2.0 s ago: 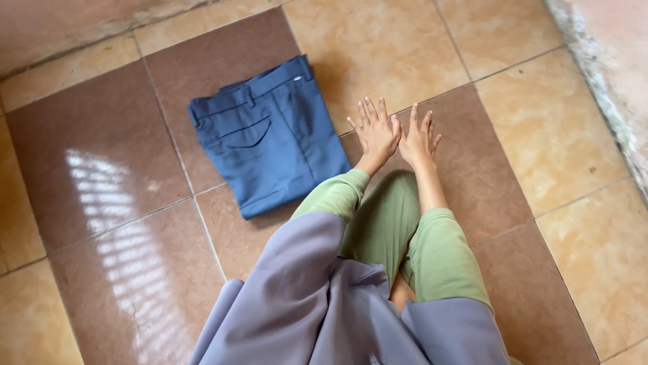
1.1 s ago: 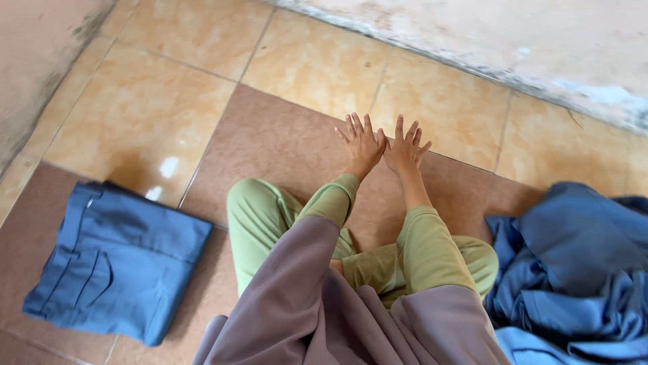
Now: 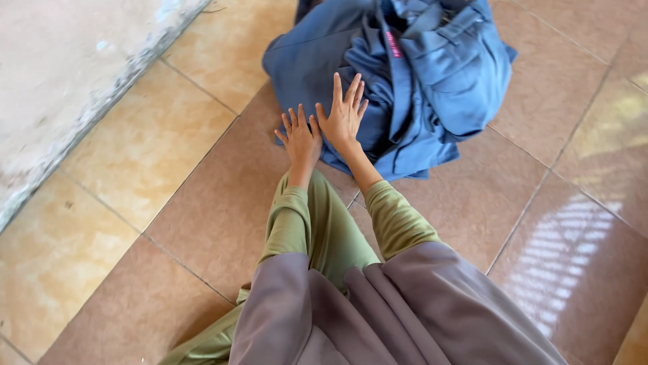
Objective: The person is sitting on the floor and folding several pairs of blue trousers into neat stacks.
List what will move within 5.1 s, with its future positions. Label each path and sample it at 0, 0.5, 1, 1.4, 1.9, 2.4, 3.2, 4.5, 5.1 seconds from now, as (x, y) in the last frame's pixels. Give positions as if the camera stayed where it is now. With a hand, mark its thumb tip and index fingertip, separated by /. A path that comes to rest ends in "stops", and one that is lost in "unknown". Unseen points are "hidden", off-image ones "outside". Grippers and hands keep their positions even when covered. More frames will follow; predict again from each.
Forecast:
blue trousers: (456, 73) (457, 74) (448, 84) (397, 92) (364, 117) (319, 106) (139, 185) (154, 234) (164, 239)
left hand: (313, 117)/(301, 106) (363, 114)/(355, 99) (395, 90)/(371, 78) (334, 90)/(333, 88) (297, 118)/(295, 109) (229, 130)/(230, 130) (101, 272)/(106, 274) (164, 289)/(164, 271) (187, 290)/(193, 284)
right hand: (318, 107)/(336, 74) (413, 78)/(439, 63) (392, 119)/(393, 97) (367, 129)/(353, 118) (385, 149)/(375, 148) (347, 108)/(344, 107) (172, 159)/(180, 163) (204, 229)/(221, 229) (219, 243)/(204, 247)

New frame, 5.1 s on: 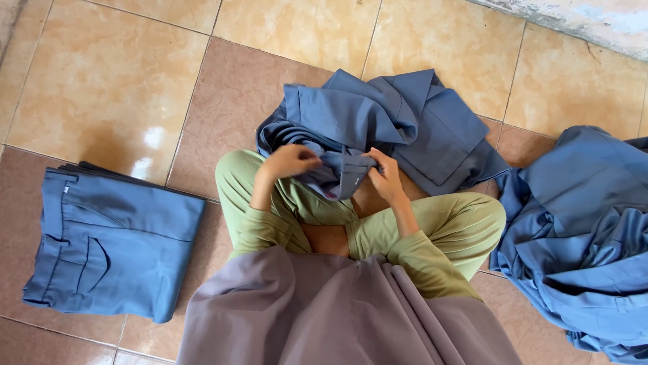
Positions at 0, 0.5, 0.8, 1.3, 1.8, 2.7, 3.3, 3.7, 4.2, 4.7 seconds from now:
blue trousers: (373, 127) (376, 128) (368, 124) (381, 126) (365, 124) (332, 110) (352, 48) (349, 99) (354, 94) (333, 94)
left hand: (319, 162)/(317, 160) (306, 116)/(298, 112) (312, 101)/(303, 98) (346, 133)/(340, 105) (291, 104)/(308, 96) (177, 58)/(176, 41) (168, 31)/(170, 35) (278, 121)/(269, 103) (336, 127)/(343, 119) (251, 94)/(255, 84)
right hand: (369, 170)/(361, 158) (353, 175)/(356, 161) (362, 149)/(360, 139) (353, 120)/(367, 106) (367, 154)/(366, 124) (403, 120)/(398, 107) (460, 117)/(456, 98) (373, 159)/(370, 154) (365, 145)/(365, 128) (394, 158)/(398, 151)

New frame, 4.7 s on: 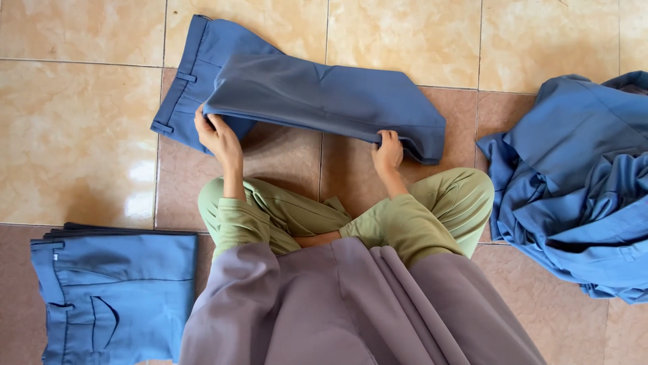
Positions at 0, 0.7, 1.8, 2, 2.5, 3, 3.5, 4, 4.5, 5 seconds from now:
blue trousers: (299, 93) (323, 98) (276, 100) (259, 104) stops
left hand: (211, 113)/(214, 102) (299, 152)/(300, 137) (240, 112)/(215, 89) (204, 117)/(177, 99) (296, 149)/(273, 118) (302, 151)/(281, 119) (305, 149)/(282, 119) (311, 145)/(275, 120) (310, 149)/(274, 123) (310, 151)/(275, 124)
right hand: (376, 144)/(379, 137) (495, 92)/(497, 75) (411, 135)/(401, 115) (410, 139)/(401, 124) (408, 146)/(408, 133) (417, 140)/(419, 133) (413, 130)/(424, 123) (400, 126)/(412, 119) (344, 118)/(348, 96) (419, 96)/(432, 82)

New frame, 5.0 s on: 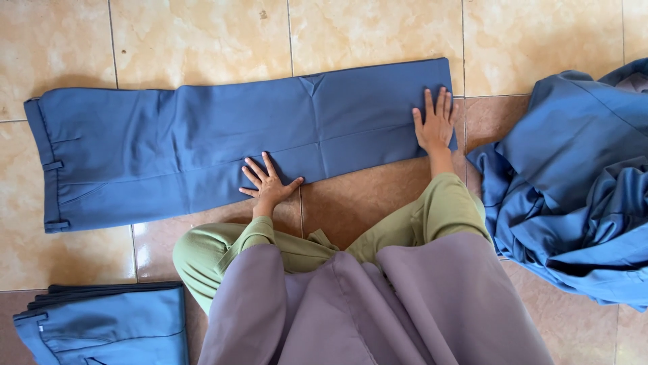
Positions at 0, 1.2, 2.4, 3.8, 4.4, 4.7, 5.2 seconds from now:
blue trousers: (243, 140) (241, 138) (243, 152) (210, 146) (218, 143) (265, 138) (255, 139)
left hand: (302, 179)/(262, 153) (298, 176)/(258, 150) (312, 181)/(273, 153) (259, 146)/(249, 134) (278, 168)/(260, 156) (323, 167)/(309, 151) (265, 171)/(253, 159)
right hand: (414, 108)/(427, 90) (433, 119)/(443, 116) (411, 118)/(422, 123) (361, 142)/(370, 137) (359, 142)/(365, 136) (410, 135)/(416, 132) (385, 141)/(392, 139)

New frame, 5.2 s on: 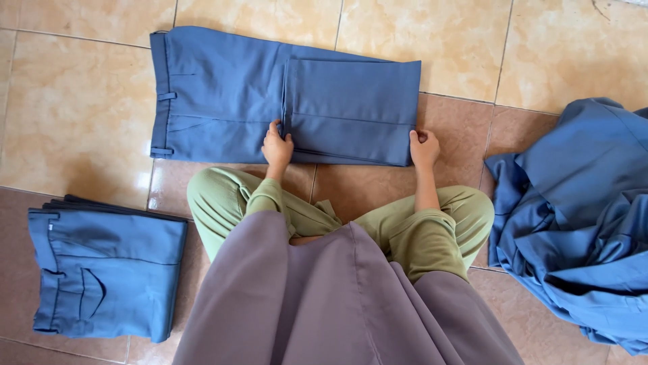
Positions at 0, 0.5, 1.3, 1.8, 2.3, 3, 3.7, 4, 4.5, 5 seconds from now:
blue trousers: (286, 103) (291, 104) (307, 102) (307, 102) (307, 102) (309, 105) (359, 116) (345, 113) (333, 114) (315, 110)
left hand: (289, 137)/(279, 123) (298, 141)/(285, 124) (326, 147)/(313, 114) (329, 149)/(315, 114) (330, 151)/(315, 113) (330, 149)/(315, 111) (381, 171)/(368, 128) (389, 147)/(374, 127) (366, 116)/(360, 117) (285, 106)/(273, 100)
right hand: (412, 131)/(419, 132) (416, 129)/(421, 126) (322, 136)/(323, 114) (429, 110)/(444, 94) (352, 117)/(354, 93) (432, 122)/(444, 120) (465, 127)/(466, 117) (446, 116)/(447, 107) (360, 153)/(369, 119) (400, 129)/(402, 122)

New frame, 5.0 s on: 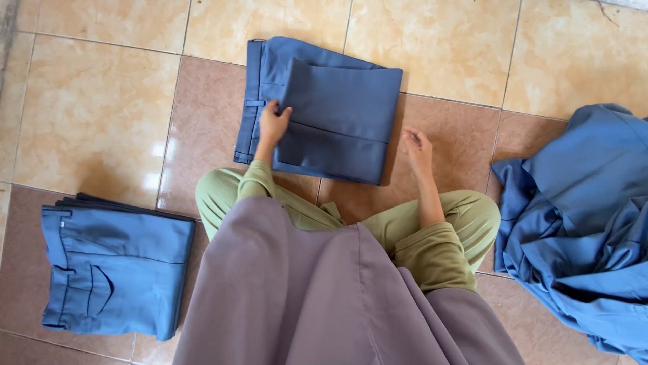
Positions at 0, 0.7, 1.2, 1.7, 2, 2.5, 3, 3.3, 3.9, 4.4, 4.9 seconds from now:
blue trousers: (319, 114) (316, 110) (370, 114) (370, 114) (370, 114) (370, 114) (369, 121) (376, 113) (381, 71) (369, 103) (365, 108)
left hand: (290, 109)/(278, 102) (256, 111)/(246, 108) (349, 130)/(341, 109) (345, 131)/(339, 108) (346, 129)/(339, 106) (344, 130)/(338, 106) (344, 132)/(340, 109) (331, 110)/(329, 101) (290, 111)/(289, 104) (346, 114)/(333, 89) (353, 135)/(341, 108)
right hand: (404, 134)/(406, 127) (366, 133)/(382, 130) (394, 123)/(414, 106) (405, 118)/(416, 99) (383, 110)/(397, 88) (414, 95)/(431, 77) (409, 133)/(420, 135) (435, 97)/(445, 93) (366, 129)/(357, 113) (352, 169)/(346, 154) (366, 130)/(382, 107)

